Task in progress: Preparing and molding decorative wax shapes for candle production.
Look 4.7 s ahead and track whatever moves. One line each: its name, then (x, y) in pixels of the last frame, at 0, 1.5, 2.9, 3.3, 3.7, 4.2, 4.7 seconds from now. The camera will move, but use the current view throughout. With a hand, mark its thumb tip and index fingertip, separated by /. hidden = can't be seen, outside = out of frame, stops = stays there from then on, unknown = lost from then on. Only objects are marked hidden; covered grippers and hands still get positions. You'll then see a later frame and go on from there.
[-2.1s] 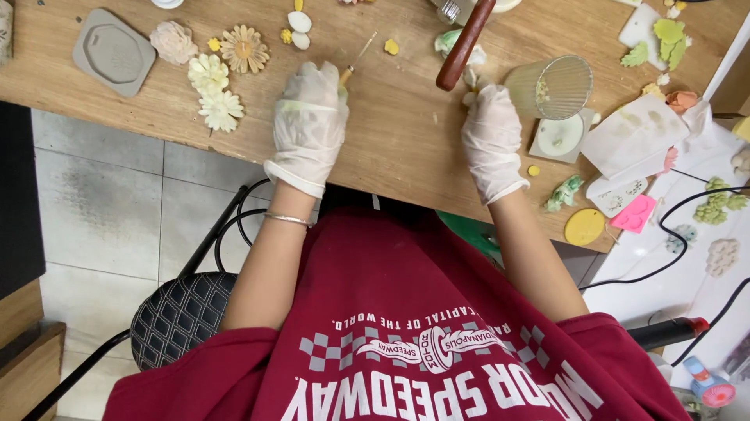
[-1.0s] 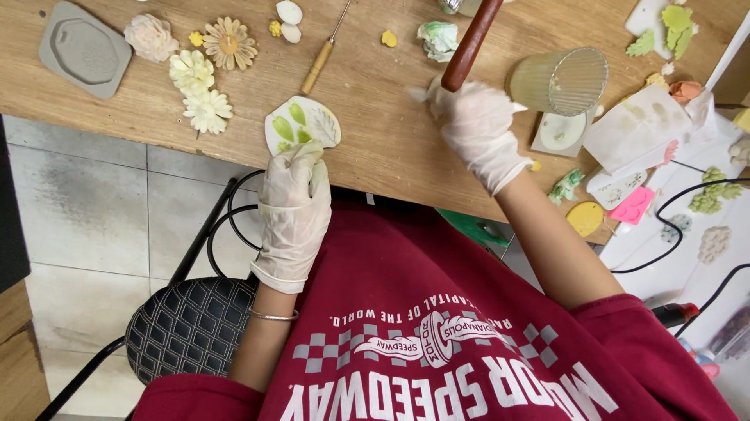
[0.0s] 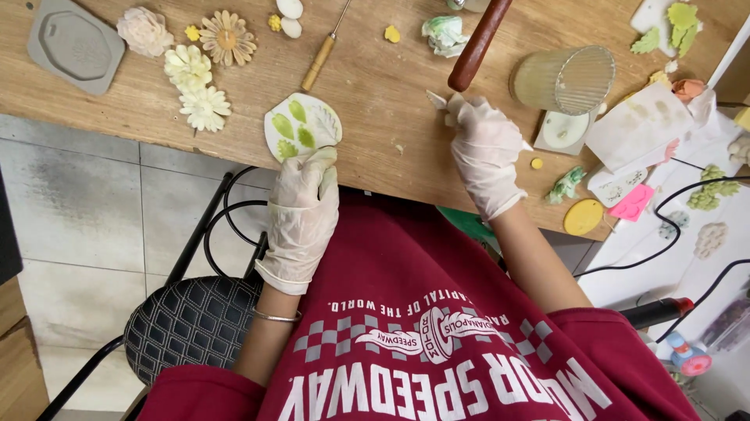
yellow-handled craft knife: (445, 105) (392, 116) (360, 59) (364, 21) (399, 100) (392, 102) (379, 95)
wooden-handled awl: (326, 49) (326, 49) (325, 21) (313, 23) stops
left hand: (332, 172)/(333, 153) (316, 179)/(311, 159) (306, 40)/(297, 22) (285, 124)/(268, 105) (274, 162)/(263, 153) (293, 168)/(282, 155) (300, 170)/(290, 159)
right hand: (457, 122)/(445, 122) (390, 123)/(415, 99) (378, 39)/(377, 39) (392, 5)/(384, 17) (397, 105)/(409, 98) (404, 92)/(407, 87) (387, 99)/(414, 72)

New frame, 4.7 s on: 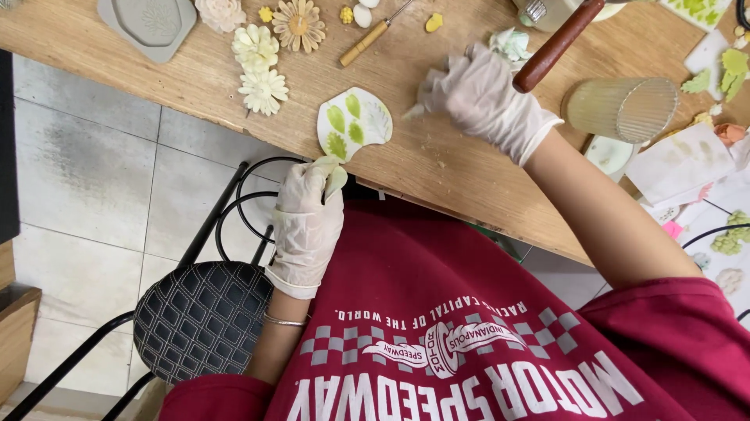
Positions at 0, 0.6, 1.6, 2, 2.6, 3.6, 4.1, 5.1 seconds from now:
yellow-handled craft knife: (420, 110) (447, 158) (441, 191) (506, 183) outside outside outside outside
metal melting pot with wooden handle: (580, 21) (580, 21) (580, 21) (580, 21) (580, 21) outside outside outside
left hand: (342, 174)/(334, 162) (423, 179)/(408, 152) (426, 185)/(431, 176) (483, 180)/(499, 164) outside (651, 3)/outside (568, 48)/(544, 52) (573, 39)/(542, 52)
right hand: (427, 114)/(456, 92) (465, 149)/(458, 147) (455, 199)/(444, 189) (517, 197)/(513, 178) outside outside outside outside

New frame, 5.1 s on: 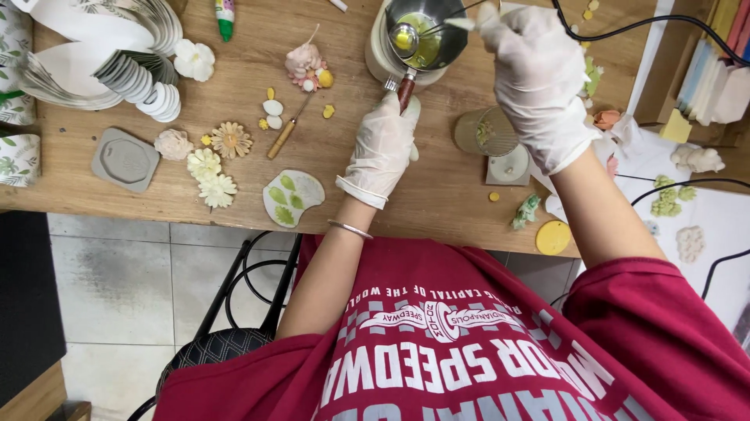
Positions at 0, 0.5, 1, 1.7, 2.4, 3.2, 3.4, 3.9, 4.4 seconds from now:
yellow-handled craft knife: (471, 26) (468, 77) (462, 214) (442, 262) (397, 247) (392, 220) (422, 161) (480, 53) (472, 107)
metal melting pot with wooden handle: (424, 33) (424, 40) (388, 125) stops
left hand: (419, 98)/(409, 110) (417, 98)/(410, 107) (393, 128)/(362, 96) (368, 257)/(364, 226) (368, 254)/(365, 224) (378, 226)/(381, 200) (402, 166)/(408, 134) (435, 86)/(432, 22) (424, 102)/(442, 35)
right hand: (492, 37)/(487, 41) (493, 86)/(479, 85) (463, 227)/(459, 207) (436, 272)/(444, 255) (394, 260)/(397, 241) (391, 233)/(390, 212) (420, 175)/(422, 147) (478, 72)/(481, 40) (482, 125)/(472, 108)

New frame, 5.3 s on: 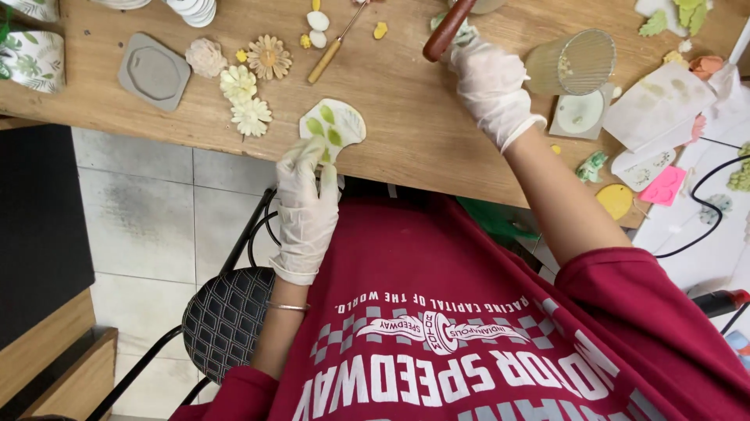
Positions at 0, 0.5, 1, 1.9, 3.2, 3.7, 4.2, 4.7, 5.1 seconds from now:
yellow-handled craft knife: (509, 42) (485, 56) (453, 88) (481, 63) (418, 136) (448, 155) (414, 164) (437, 174) outside
crumpled green-stained tissue: (451, 29) (451, 29) (451, 29) (451, 29) (430, 29) (422, 40) stops
left hand: (330, 167)/(320, 146) (322, 187)/(318, 169) (342, 189)/(340, 173) (346, 189)/(344, 171) (410, 27)/(403, 34) (359, 185)/(361, 171) (398, 175)/(384, 146) (425, 176)/(411, 158) outside
right hand: (456, 57)/(459, 50) (495, 66)/(489, 57) (469, 101)/(455, 83) (475, 70)/(467, 69) (444, 126)/(432, 125) (458, 168)/(451, 152) (428, 166)/(419, 160) (460, 181)/(448, 178) outside/(590, 1)

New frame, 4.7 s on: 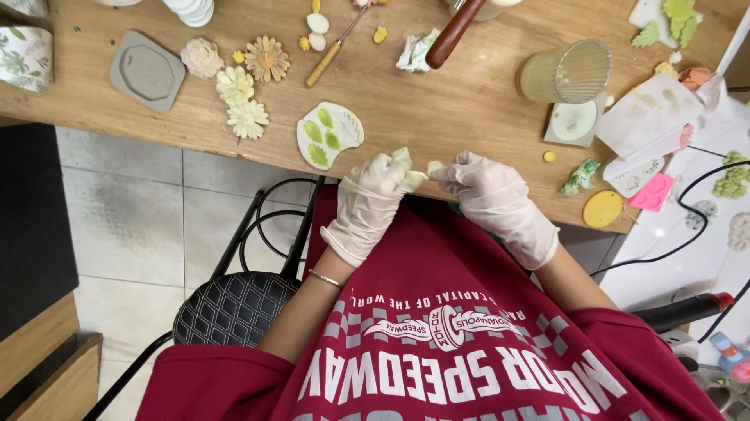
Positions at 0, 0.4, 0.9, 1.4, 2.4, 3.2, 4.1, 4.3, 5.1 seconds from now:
yellow-handled craft knife: (429, 177) outside outside outside (413, 131) (357, 88) (390, 113) (421, 123) (426, 86)
white silicone mold with green wax leaves: (328, 133) (328, 133) (328, 133) (328, 133) (328, 133) (320, 124) (339, 149) (364, 150) (427, 147)
left hand: (417, 178)/(404, 159) outside outside outside (300, 169)/(253, 132) (325, 160)/(294, 127) (306, 144)/(322, 128) (325, 142)/(353, 127) (334, 194)/(342, 190)
right hand: (452, 184)/(440, 180) (581, 1)/(574, 9) outside outside (403, 146)/(407, 139) (348, 107)/(363, 108) (373, 133)/(383, 136) (404, 144)/(410, 138) (444, 94)/(436, 72)

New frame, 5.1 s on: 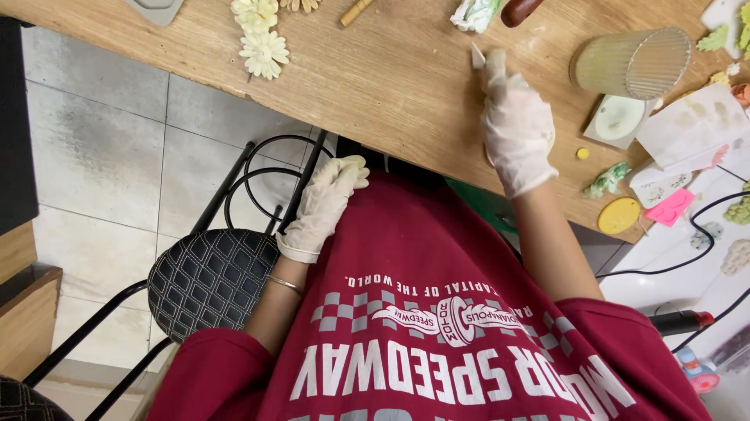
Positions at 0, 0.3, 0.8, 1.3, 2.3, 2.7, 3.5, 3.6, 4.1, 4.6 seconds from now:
yellow-handled craft knife: (482, 64) (403, 107) (435, 65) (380, 121) (364, 136) (443, 130) (361, 144) (359, 143) (494, 51) outside
white silicone mold with green wax leaves: (502, 133) (532, 135) stops
left hand: (355, 167)/(361, 164) (358, 157)/(363, 155) (370, 157)/(368, 158) (368, 147)/(375, 154) (362, 155)/(377, 155) (356, 158)/(374, 166) (357, 148)/(362, 160) (354, 146)/(359, 156) (460, 62)/(469, 47) outside
right hand: (500, 78)/(497, 51) (433, 112)/(414, 73) (436, 80)/(441, 59) (406, 135)/(395, 96) (393, 148)/(379, 112) (453, 147)/(458, 122) (385, 158)/(387, 127) (384, 159)/(383, 126) (499, 90)/(492, 50) outside

